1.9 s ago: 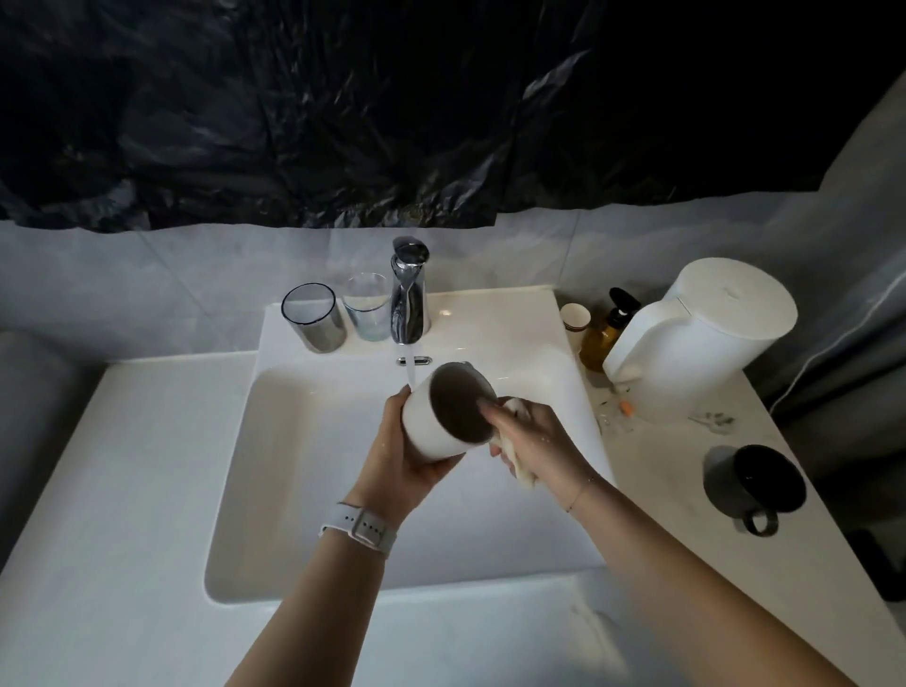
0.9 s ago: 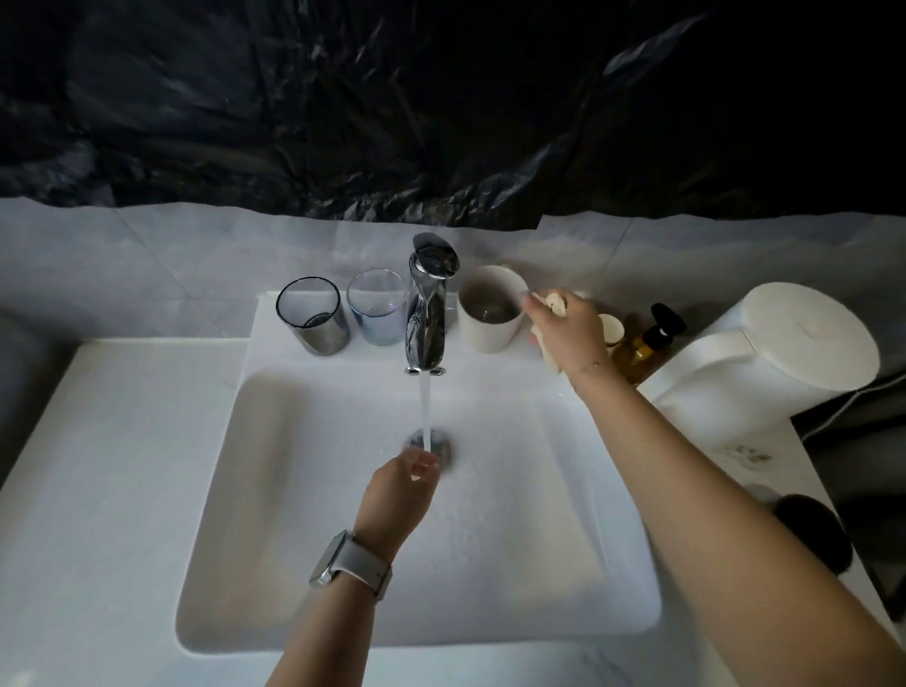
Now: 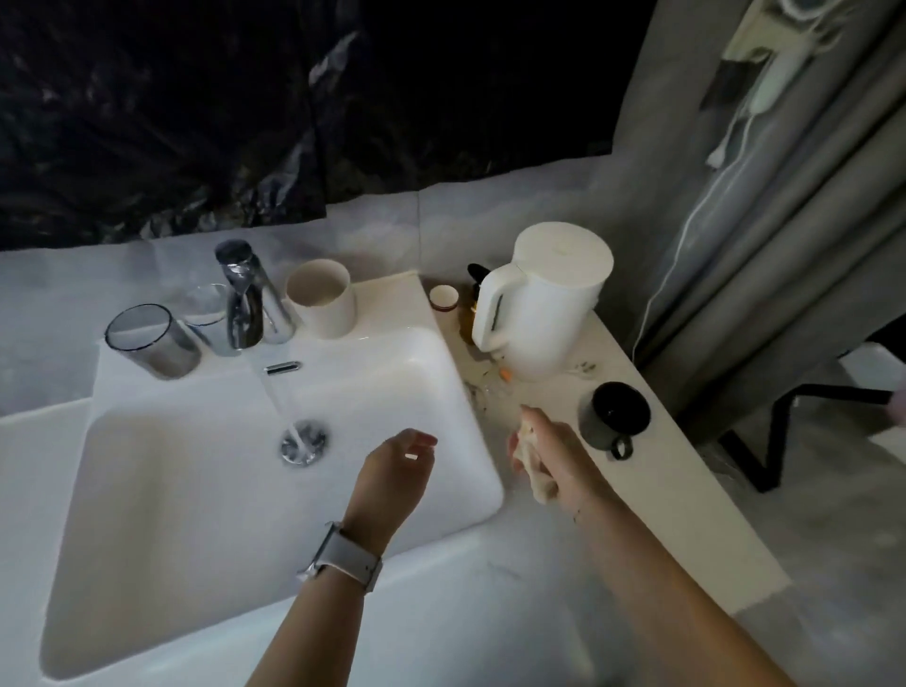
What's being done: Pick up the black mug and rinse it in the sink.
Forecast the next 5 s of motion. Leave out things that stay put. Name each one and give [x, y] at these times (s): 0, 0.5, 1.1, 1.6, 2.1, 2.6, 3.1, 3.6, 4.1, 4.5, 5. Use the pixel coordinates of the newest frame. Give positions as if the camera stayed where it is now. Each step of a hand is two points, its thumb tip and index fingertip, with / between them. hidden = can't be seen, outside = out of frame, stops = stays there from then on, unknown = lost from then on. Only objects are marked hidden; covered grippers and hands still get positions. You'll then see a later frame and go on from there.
black mug: [614, 415] [614, 415] [621, 418] [445, 394] [267, 414] [286, 416] [268, 409] [273, 395] [263, 394] [243, 389] [212, 410]
cream spotted cloth: [534, 462] [700, 461] [675, 462] [533, 454] [354, 454] [272, 389] [281, 396] [289, 403] [339, 389] [347, 408] [330, 413]
left hand: [425, 449]/[437, 442] [641, 452]/[626, 451] [601, 439]/[618, 450] [424, 415]/[425, 442] [249, 436]/[238, 460] [262, 427]/[251, 452] [260, 426]/[249, 449] [260, 415]/[248, 436] [240, 410]/[242, 428] [223, 423]/[214, 434] [197, 426]/[204, 435]
right hand: [520, 409]/[514, 452] [702, 431]/[678, 444] [670, 428]/[651, 444] [529, 419]/[516, 436] [350, 413]/[333, 431] [276, 397]/[273, 382] [298, 415]/[289, 416] [291, 401]/[273, 394] [339, 378]/[323, 385] [306, 379]/[333, 400] [310, 398]/[299, 398]

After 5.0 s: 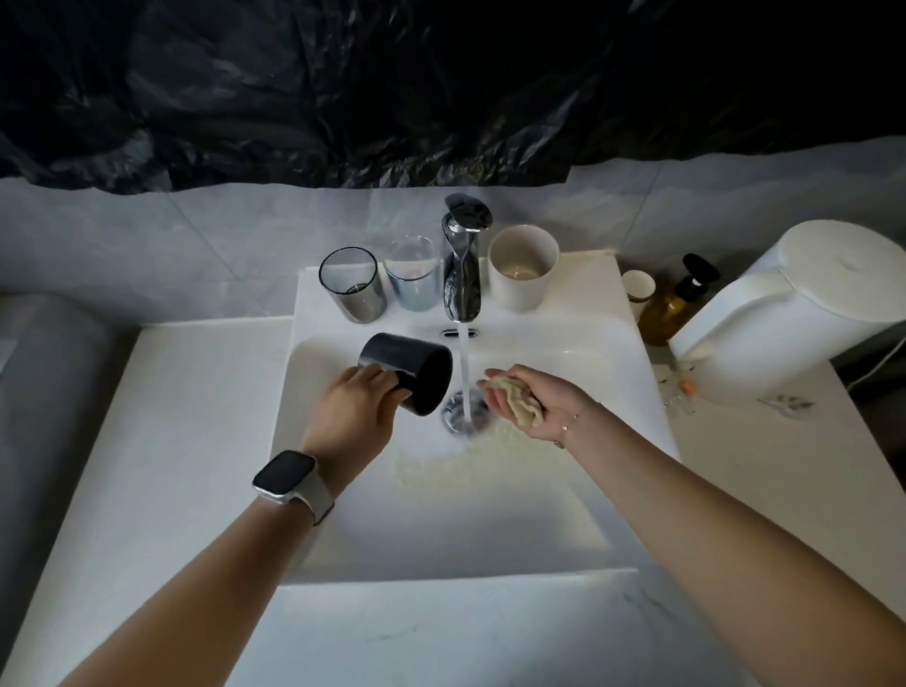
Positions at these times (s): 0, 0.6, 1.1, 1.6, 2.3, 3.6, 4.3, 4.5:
black mug: [408, 371] [413, 390] [454, 383] [459, 378] [465, 394] [462, 414] [446, 398] [456, 393]
cream spotted cloth: [517, 399] [467, 386] [496, 388] [510, 396] [514, 361] [460, 378] [485, 381] [493, 378]
left hand: [400, 388]/[398, 395] [382, 393]/[379, 421] [418, 388]/[409, 410] [406, 364]/[437, 361] [462, 363]/[491, 372] [431, 370]/[471, 374] [410, 359]/[456, 365] [418, 359]/[460, 361]
right hand: [497, 378]/[488, 377] [447, 344]/[462, 371] [465, 412]/[481, 392] [472, 392]/[485, 384] [480, 350]/[497, 355] [470, 384]/[457, 371] [483, 386]/[471, 368] [480, 358]/[468, 349]

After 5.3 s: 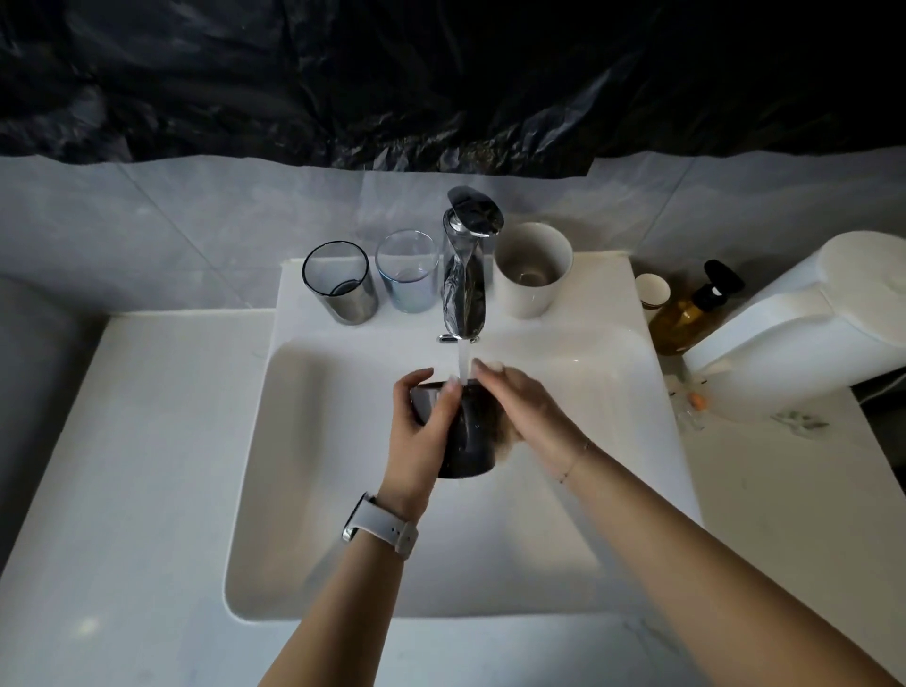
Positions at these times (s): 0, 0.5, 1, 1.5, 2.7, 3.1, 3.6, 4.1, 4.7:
black mug: [459, 428] [446, 412] [483, 403] [479, 412] [444, 428] [453, 437] [450, 438] [458, 436] [464, 429]
cream spotted cloth: [504, 431] [492, 424] [493, 414] [493, 404] [485, 438] [479, 394] [516, 369] [473, 414] [463, 377]
left hand: [458, 376]/[443, 374] [410, 393]/[438, 393] [464, 378]/[493, 381] [457, 382]/[482, 391] [424, 402]/[452, 406] [438, 423]/[454, 429] [430, 418]/[450, 423] [439, 415]/[459, 422] [467, 396]/[472, 411]
right hand: [470, 368]/[478, 399] [471, 406]/[480, 412] [508, 397]/[490, 402] [475, 394]/[475, 384] [507, 418]/[490, 443] [496, 394]/[484, 345] [537, 316]/[536, 323] [482, 403]/[477, 391] [477, 397]/[438, 384]

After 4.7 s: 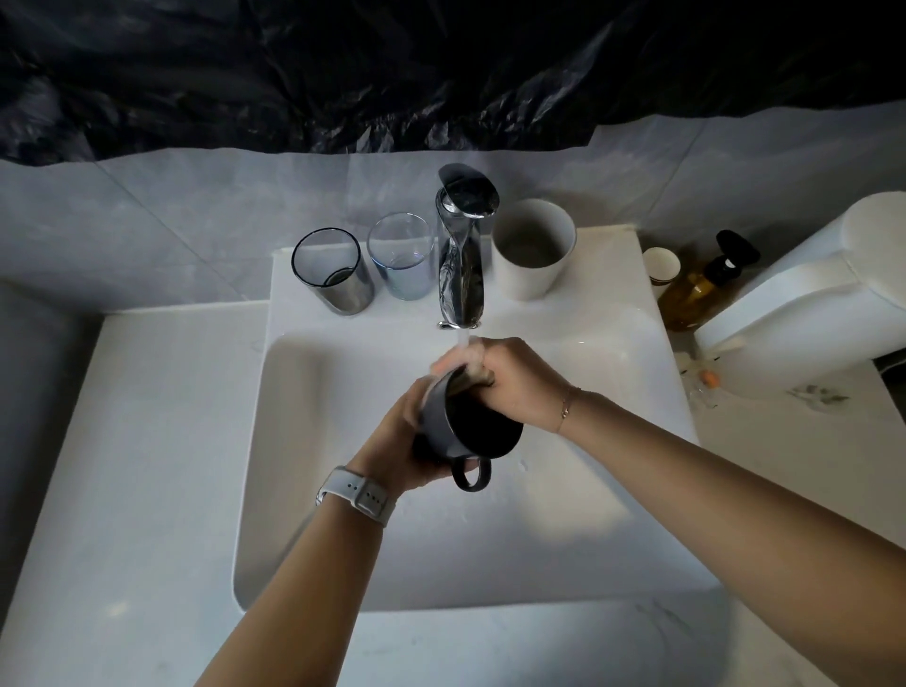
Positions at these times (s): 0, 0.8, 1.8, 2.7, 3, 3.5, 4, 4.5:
black mug: [467, 419] [460, 390] [460, 400] [450, 397] [473, 421] [484, 421] [467, 404] [479, 404]
cream spotted cloth: [464, 365] [494, 387] [496, 401] [483, 387] [478, 385] [482, 382] [480, 373] [466, 362]
left hand: [469, 385]/[475, 400] [464, 425]/[452, 452] [437, 418]/[436, 442] [438, 425]/[424, 377] [439, 410]/[447, 386] [451, 426]/[469, 385] [435, 391]/[411, 352] [436, 400]/[468, 374]
right hand: [480, 386]/[439, 374] [491, 392]/[496, 410] [494, 425]/[481, 431] [479, 399]/[476, 417] [496, 389]/[494, 388] [502, 385]/[489, 383] [481, 372]/[477, 385] [487, 356]/[474, 351]

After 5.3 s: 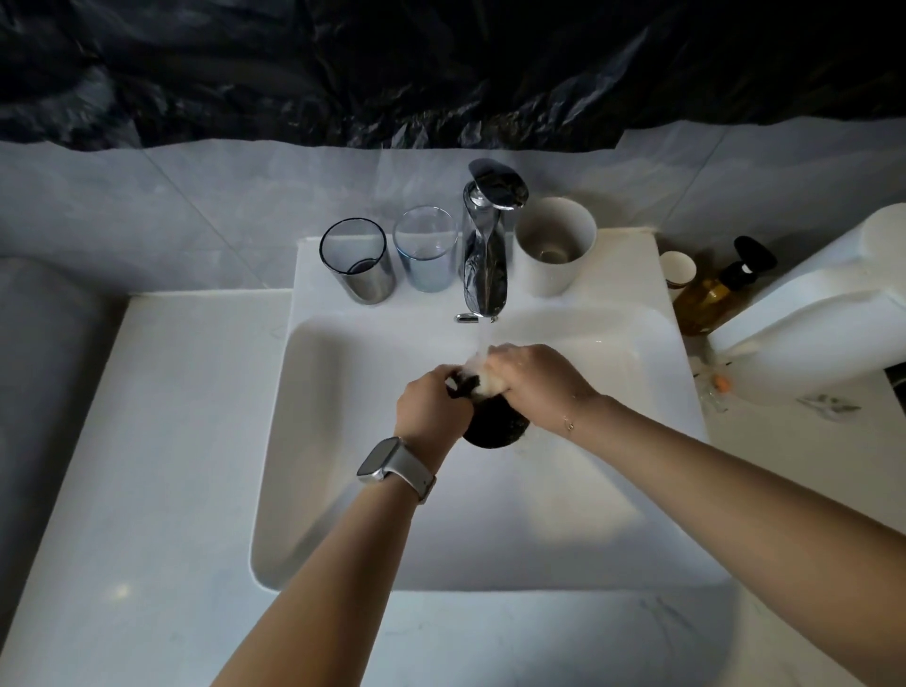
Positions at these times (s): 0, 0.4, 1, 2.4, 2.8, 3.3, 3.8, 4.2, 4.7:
black mug: [490, 411] [485, 397] [484, 378] [462, 366] [457, 371] [485, 368] [505, 382] [495, 360] [496, 393]
cream spotted cloth: [486, 378] [544, 391] [520, 385] [498, 398] [501, 407] [501, 437] [515, 449] [551, 353] [539, 418]
left hand: [456, 401]/[467, 374] [457, 403]/[460, 354] [454, 376]/[455, 327] [468, 405]/[487, 387] [458, 408]/[469, 395] [472, 380]/[455, 333] [450, 387]/[453, 392] [447, 344]/[448, 366] [455, 367]/[454, 389]
right hand: [502, 373]/[483, 368] [544, 403]/[530, 382] [505, 329]/[487, 332] [497, 332]/[488, 325] [497, 342]/[481, 343] [499, 378]/[503, 399] [511, 407]/[511, 399] [534, 352]/[544, 317] [510, 338]/[502, 342]

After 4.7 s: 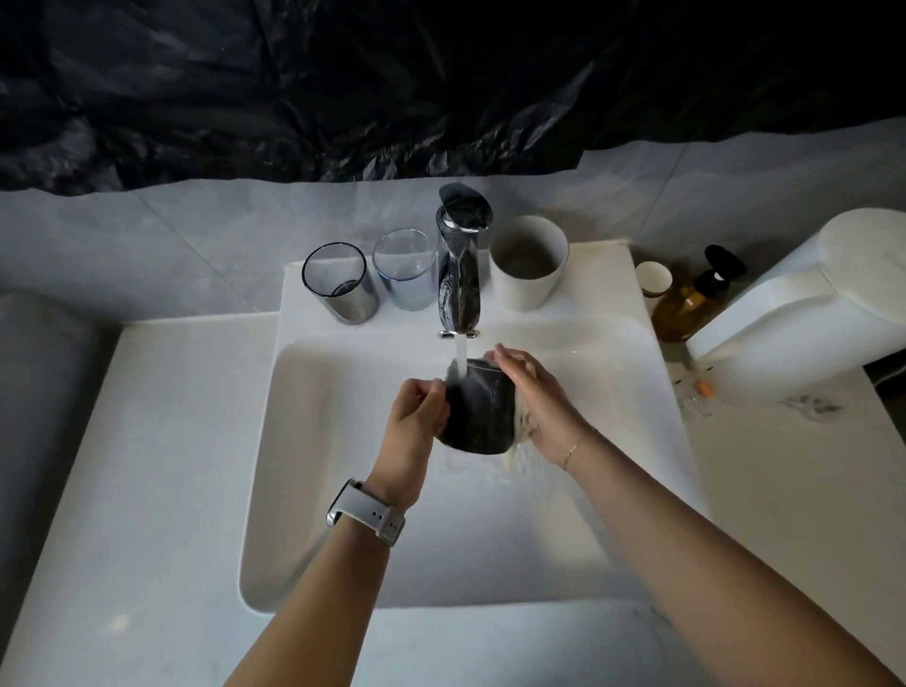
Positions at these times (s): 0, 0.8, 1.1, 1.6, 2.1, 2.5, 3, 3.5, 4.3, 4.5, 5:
black mug: [477, 407] [461, 401] [463, 401] [441, 407] [454, 385] [469, 384] [454, 396] [445, 379] [427, 397] [476, 381] [475, 374]
cream spotted cloth: [521, 429] [506, 389] [498, 361] [469, 410] [521, 413] [515, 421] [506, 431] [516, 425] [488, 402] [548, 418] [564, 360]
left hand: [436, 383]/[436, 404] [447, 371]/[471, 395] [421, 372]/[456, 380] [401, 370]/[433, 384] [456, 397]/[448, 402] [472, 405]/[467, 410] [420, 378]/[444, 396] [431, 378]/[449, 378] [450, 409]/[401, 355] [497, 398]/[452, 337] [455, 366]/[472, 360]
right hand: [489, 352]/[483, 356] [476, 379]/[490, 361] [493, 381]/[485, 355] [452, 359]/[440, 350] [509, 378]/[502, 387] [482, 419]/[498, 429] [482, 415]/[490, 427] [495, 393]/[501, 413] [487, 341]/[475, 360] [543, 369]/[532, 384] [549, 311]/[563, 348]

